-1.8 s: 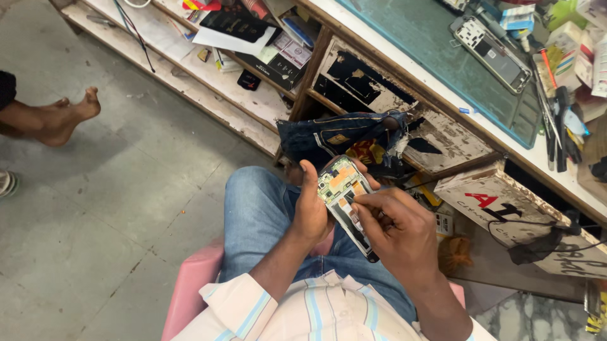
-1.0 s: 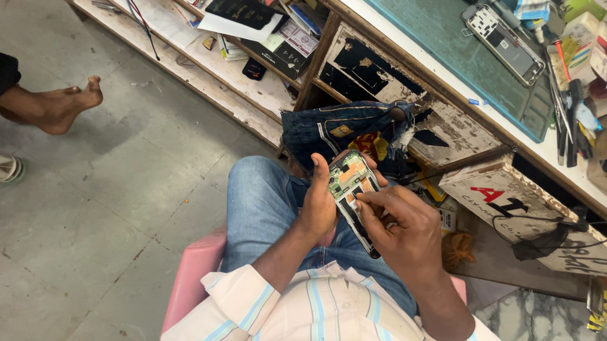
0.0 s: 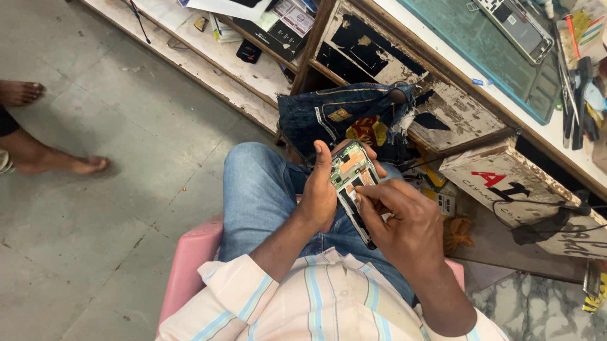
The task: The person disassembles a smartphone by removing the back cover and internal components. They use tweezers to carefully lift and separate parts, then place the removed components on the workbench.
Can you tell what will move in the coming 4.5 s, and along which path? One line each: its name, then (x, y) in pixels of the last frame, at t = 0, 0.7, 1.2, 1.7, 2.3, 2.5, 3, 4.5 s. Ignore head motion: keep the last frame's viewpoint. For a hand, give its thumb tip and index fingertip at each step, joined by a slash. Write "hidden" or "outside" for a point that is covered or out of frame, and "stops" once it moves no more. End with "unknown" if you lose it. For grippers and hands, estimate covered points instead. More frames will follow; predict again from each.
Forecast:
right hand: (361, 197)/(363, 187) (365, 204)/(366, 194) (366, 210)/(367, 201) (370, 215)/(369, 207) (372, 220)/(373, 213) (374, 224)/(374, 215) (375, 223)/(375, 216) (353, 197)/(355, 187)

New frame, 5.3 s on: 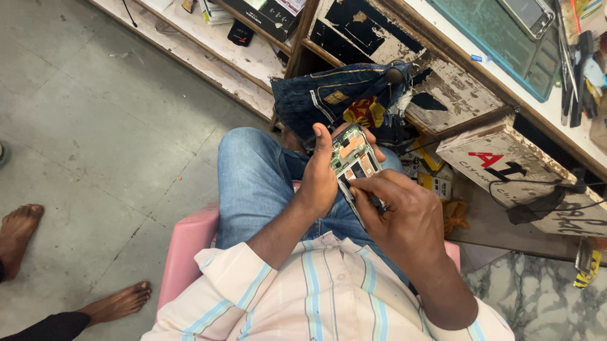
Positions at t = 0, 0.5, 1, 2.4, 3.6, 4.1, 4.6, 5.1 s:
thin white and orange flex strip: (350, 176) (350, 178) (350, 179) (352, 183) (367, 190) stops
right hand: (355, 192)/(355, 180) (356, 195)/(358, 186) (357, 197)/(358, 188) (364, 207)/(363, 197) (380, 220)/(379, 210) (376, 218)/(377, 210) (379, 220)/(379, 211) (380, 221)/(381, 212)

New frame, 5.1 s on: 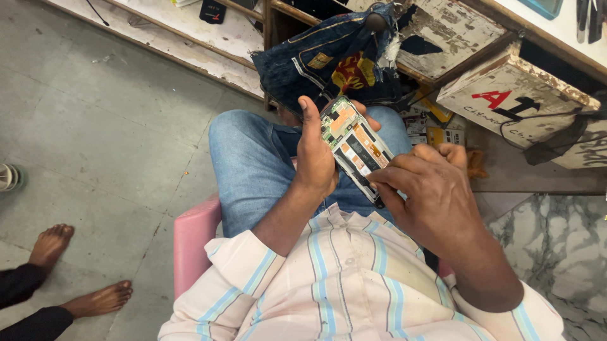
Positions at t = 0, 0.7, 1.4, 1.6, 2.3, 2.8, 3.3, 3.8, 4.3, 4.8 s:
opened smartphone with exposed circuit board: (358, 151) (357, 147) (353, 143) (356, 148) (365, 165) (364, 166) (366, 164) (369, 165) (368, 163) (363, 169)
thin white and orange flex strip: (356, 160) (355, 158) (350, 154) (353, 160) (362, 174) (362, 176) (366, 174) (368, 178) (365, 178) (366, 185)
left hand: (299, 101)/(359, 108) (293, 101)/(355, 105) (275, 96)/(345, 96) (287, 94)/(357, 101) (315, 101)/(377, 122) (320, 101)/(381, 125) (319, 102)/(379, 123) (329, 106)/(384, 128) (325, 101)/(381, 125) (319, 98)/(380, 128)
right hand: (378, 189)/(377, 180) (381, 193)/(382, 183) (398, 178)/(401, 170) (404, 167)/(404, 156) (371, 157)/(374, 146) (370, 157)/(373, 148) (362, 163)/(367, 146) (361, 163)/(368, 156) (362, 164)/(364, 149) (362, 177)/(370, 170)

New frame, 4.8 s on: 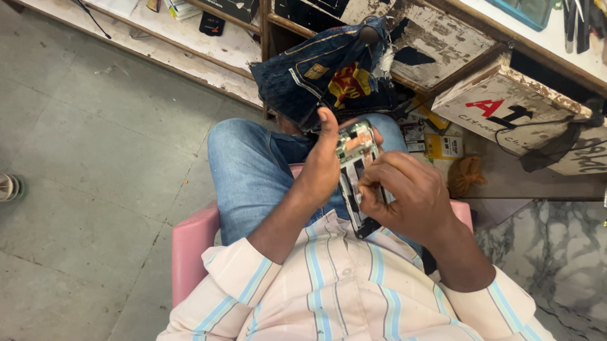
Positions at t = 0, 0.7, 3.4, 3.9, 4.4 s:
opened smartphone with exposed circuit board: (361, 178) (343, 166) (334, 156) (331, 155) (316, 143)
thin white and orange flex strip: (364, 194) (376, 205) hidden hidden hidden
left hand: (318, 110)/(377, 138) (288, 103)/(352, 128) (286, 95)/(349, 121) (277, 96)/(343, 118) (243, 98)/(316, 100)
right hand: (360, 186)/(368, 179) (395, 192)/(403, 189) outside unknown

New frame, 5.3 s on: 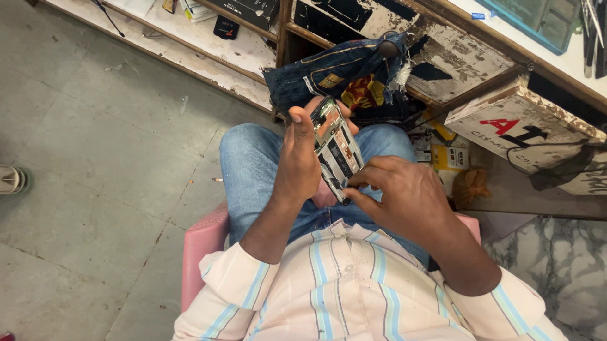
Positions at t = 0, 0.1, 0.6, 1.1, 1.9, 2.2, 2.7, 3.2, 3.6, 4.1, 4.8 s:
opened smartphone with exposed circuit board: (336, 150) (337, 150) (339, 151) (363, 121) (359, 123) (370, 119) (377, 113) (386, 118) (388, 124) (393, 130) (395, 123)
left hand: (292, 115)/(345, 115) (294, 115)/(347, 115) (272, 100)/(345, 106) (359, 139)/(367, 140) (367, 159)/(375, 154) (371, 156)/(379, 153) (368, 140)/(375, 133) (372, 144)/(376, 143) (372, 146)/(372, 154) (375, 152)/(369, 160) (376, 148)/(366, 156)
right hand: (351, 194)/(358, 184) (350, 196)/(358, 187) (377, 171)/(378, 164) (391, 174)/(385, 165) (380, 176)/(383, 164) (385, 174)/(387, 162) (411, 166)/(406, 151) (405, 165)/(401, 154) (391, 169)/(390, 157) (390, 178)/(388, 165) (390, 168)/(387, 156)

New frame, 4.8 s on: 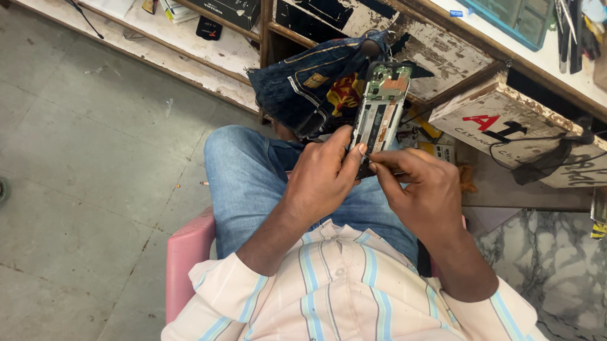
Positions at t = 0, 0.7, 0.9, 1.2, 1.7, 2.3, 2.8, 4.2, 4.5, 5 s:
opened smartphone with exposed circuit board: (380, 119) (387, 124) (385, 124) (385, 125) (381, 122) (384, 118) (389, 121) (378, 122) (370, 114) (366, 110)
left hand: (363, 145)/(353, 153) (366, 148)/(358, 150) (365, 147)/(356, 152) (366, 147)/(356, 151) (363, 147)/(352, 152) (364, 145)/(353, 154) (364, 147)/(355, 154) (363, 143)/(366, 149) (357, 140)/(367, 133) (360, 150)/(366, 143)
right hand: (377, 165)/(374, 153) (377, 169)/(375, 161) (373, 170)/(374, 162) (373, 170)/(372, 160) (378, 167)/(376, 158) (377, 169)/(376, 159) (375, 169)/(376, 161) (392, 178)/(396, 172) (399, 176)/(406, 171) (388, 169)/(386, 167)

